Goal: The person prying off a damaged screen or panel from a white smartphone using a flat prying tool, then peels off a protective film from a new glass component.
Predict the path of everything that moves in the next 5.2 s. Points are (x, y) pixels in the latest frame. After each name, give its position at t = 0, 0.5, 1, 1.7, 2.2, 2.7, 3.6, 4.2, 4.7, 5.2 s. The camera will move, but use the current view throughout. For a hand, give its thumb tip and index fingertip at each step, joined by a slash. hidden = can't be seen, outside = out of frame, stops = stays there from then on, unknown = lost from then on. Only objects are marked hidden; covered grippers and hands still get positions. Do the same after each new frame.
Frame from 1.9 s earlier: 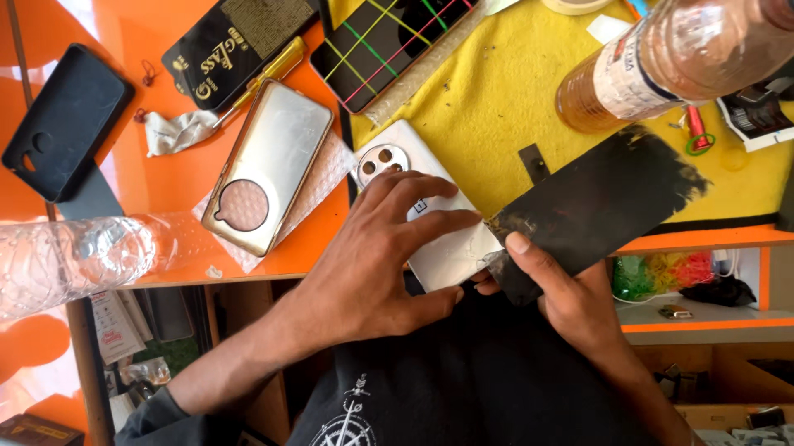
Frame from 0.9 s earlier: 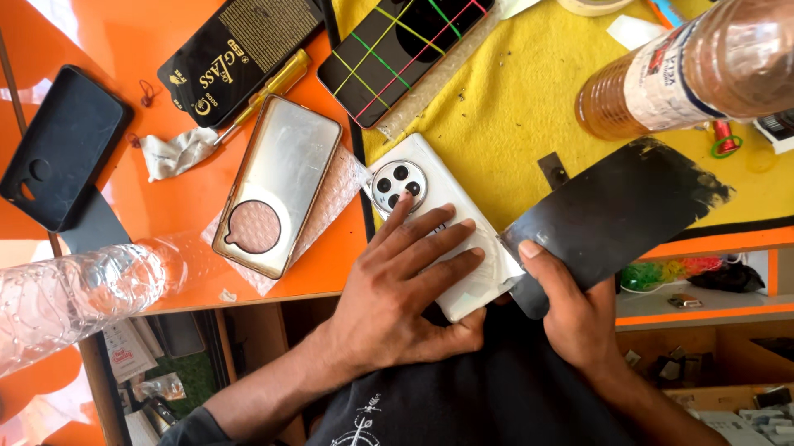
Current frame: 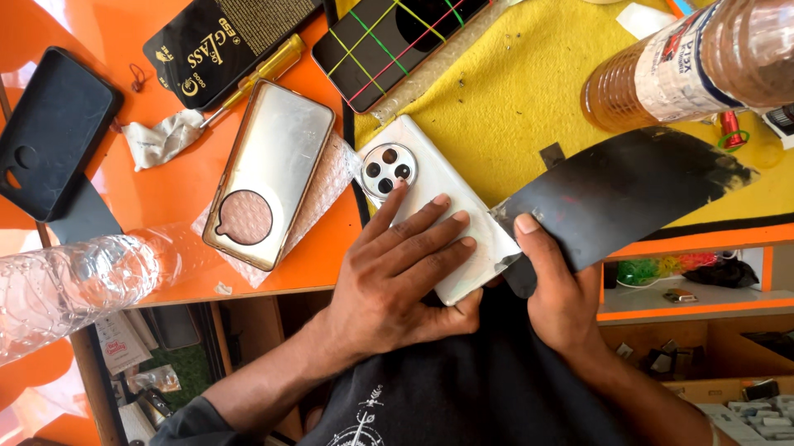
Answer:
white smartphone with cracked back: (437, 211) (435, 213) (435, 219) (431, 224) (428, 224) (426, 225) (426, 230) (451, 236) (435, 237) (409, 239)
flexible black prying sheet: (618, 198) (616, 194) (600, 194) (559, 170) (538, 154) (528, 132) (527, 119) (545, 68) (535, 76) (517, 64)
left hand: (474, 291)/(469, 244) (474, 283)/(466, 243) (471, 290)/(464, 254) (469, 296)/(465, 263) (465, 298)/(457, 267) (458, 298)/(451, 270) (462, 300)/(452, 274) (482, 303)/(470, 273) (465, 304)/(446, 269) (436, 313)/(413, 277)
right hand: (525, 224)/(513, 225) (520, 213)/(513, 217) (511, 213)/(503, 217) (493, 185)/(483, 184) (478, 169)/(474, 168) (465, 141)/(460, 147) (460, 144)/(456, 143) (458, 137)/(452, 133) (459, 139)/(456, 136) (441, 125)/(443, 119)

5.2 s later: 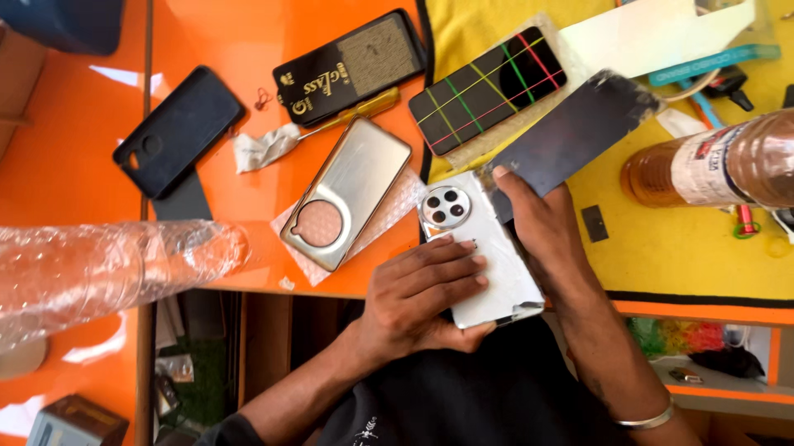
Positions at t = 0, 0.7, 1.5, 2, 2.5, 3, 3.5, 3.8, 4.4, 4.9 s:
white smartphone with cracked back: (480, 249) (500, 217) (539, 197) (561, 194) (542, 205) (570, 237) (544, 216) (533, 209) (524, 199) (538, 203)
flexible black prying sheet: (571, 136) (567, 129) (563, 107) stops
left hand: (491, 314)/(482, 278) (495, 249)/(485, 209) (546, 221)/(529, 172) (562, 234)/(553, 163) (542, 239)/(553, 158) (527, 297)/(551, 147) (519, 289)/(514, 164) (525, 274)/(516, 151) (506, 247)/(464, 125) (517, 251)/(511, 181)
right hand: (505, 170)/(504, 167) (551, 192)/(616, 119) (505, 236)/(598, 138) (512, 236)/(611, 139) (504, 258)/(614, 165) (576, 285)/(675, 172) (585, 257)/(613, 130) (567, 247)/(604, 123) (541, 230)/(597, 116) (549, 237)/(610, 126)

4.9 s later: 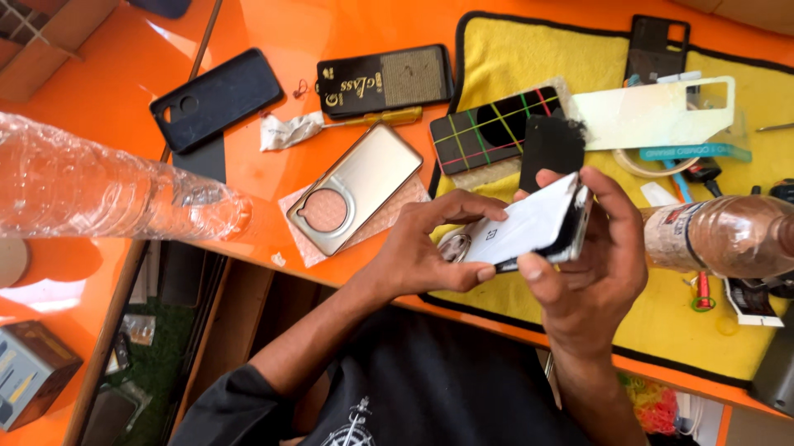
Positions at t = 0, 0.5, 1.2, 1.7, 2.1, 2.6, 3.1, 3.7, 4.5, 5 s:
white smartphone with cracked back: (516, 232) (521, 264) (519, 286) (498, 275) (499, 271) (517, 276) (504, 229) (523, 243) (564, 281) (530, 246)
left hand: (492, 272)/(496, 213) (493, 316)/(525, 213) (479, 319)/(489, 248) (460, 307)/(482, 236) (468, 309)/(512, 233) (489, 308)/(522, 245) (471, 284)/(506, 224) (486, 279)/(518, 215) (504, 351)/(498, 254) outside/(271, 356)
right hand: (522, 257)/(582, 180) (493, 307)/(593, 245) (478, 332)/(602, 289) (473, 320)/(577, 280) (474, 306)/(570, 278) (508, 293)/(583, 268) (562, 220)/(560, 186) (489, 279)/(575, 232) (517, 307)/(608, 256) (515, 258)/(556, 211)

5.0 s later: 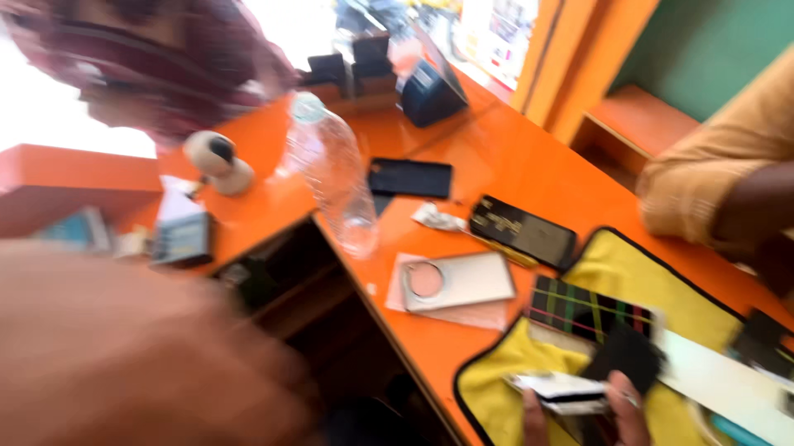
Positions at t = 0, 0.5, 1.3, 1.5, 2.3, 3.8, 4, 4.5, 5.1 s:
white smartphone with cracked back: (564, 393) (564, 399) (534, 368) (539, 366) (555, 379) (528, 361) stops
flexible black prying sheet: (620, 369) (620, 369) (620, 369) (620, 369) (620, 369) (616, 374) (693, 438) outside (540, 443)
left hand: (384, 341)/(424, 263) (258, 264)/(292, 189) (324, 278)/(351, 226) (419, 344)/(448, 305) (524, 387)/(537, 366) (509, 352)/(516, 344) (518, 339)/(522, 335) (528, 330)/(529, 330) (514, 342)/(517, 336)
right hand: (546, 393)/(605, 382) (554, 385)/(601, 372) (505, 378)/(583, 377) (500, 370)/(584, 383) (500, 378)/(586, 419) (576, 393)/(588, 399) (587, 421)/(600, 426) (556, 428)/(575, 417) (546, 405)/(561, 380)

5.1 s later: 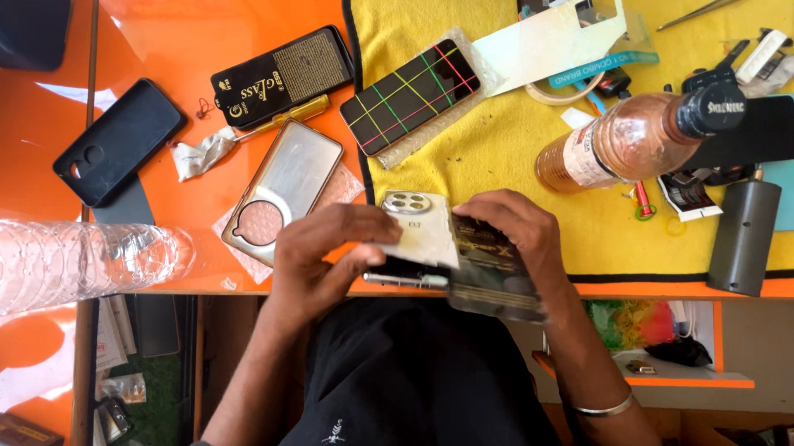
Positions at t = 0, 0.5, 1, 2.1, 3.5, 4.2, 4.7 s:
white smartphone with cracked back: (412, 238) (407, 230) (402, 217) (404, 193) (321, 170) (334, 152) (396, 216)
flexible black prying sheet: (494, 266) (474, 262) (463, 252) (491, 212) (455, 264) (574, 166) (531, 162)
left hand: (386, 249)/(386, 235) (381, 270)/(385, 246) (373, 269)/(377, 240) (377, 175)/(381, 174) (247, 98)/(273, 122) (254, 99)/(273, 113) (340, 219)/(354, 211)
right hand: (471, 232)/(461, 206) (457, 221)/(456, 194) (452, 216)/(451, 186) (456, 211)/(454, 183) (423, 219)/(422, 201) (465, 188)/(460, 181) (450, 205)/(432, 197)

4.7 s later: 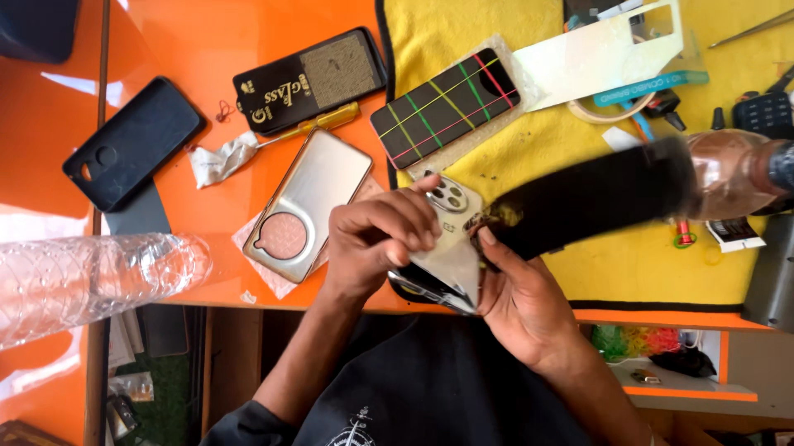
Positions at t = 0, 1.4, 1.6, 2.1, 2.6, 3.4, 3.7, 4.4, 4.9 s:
white smartphone with cracked back: (440, 244) (435, 229) (442, 222) (438, 203) (440, 206) (453, 219) (437, 226) (447, 265) (458, 271)
flexible black prying sheet: (586, 198) (520, 224) (601, 209) (573, 172) (593, 168) (654, 105) (604, 96) (595, 153) (612, 178)
left hand: (393, 254)/(403, 241) (413, 235)/(399, 244) (398, 223)/(394, 229) (390, 206)/(397, 213) (392, 210)/(399, 219) (411, 233)/(405, 233) (402, 241)/(395, 239) (399, 178)/(427, 202) (432, 178)/(505, 227)
right hand: (492, 231)/(471, 220) (447, 272)/(447, 254) (481, 260)/(479, 252) (488, 240)/(478, 246) (505, 232)/(493, 236) (534, 180)/(521, 178) (509, 181)/(516, 158) (512, 223)/(513, 211) (535, 227)/(544, 217)

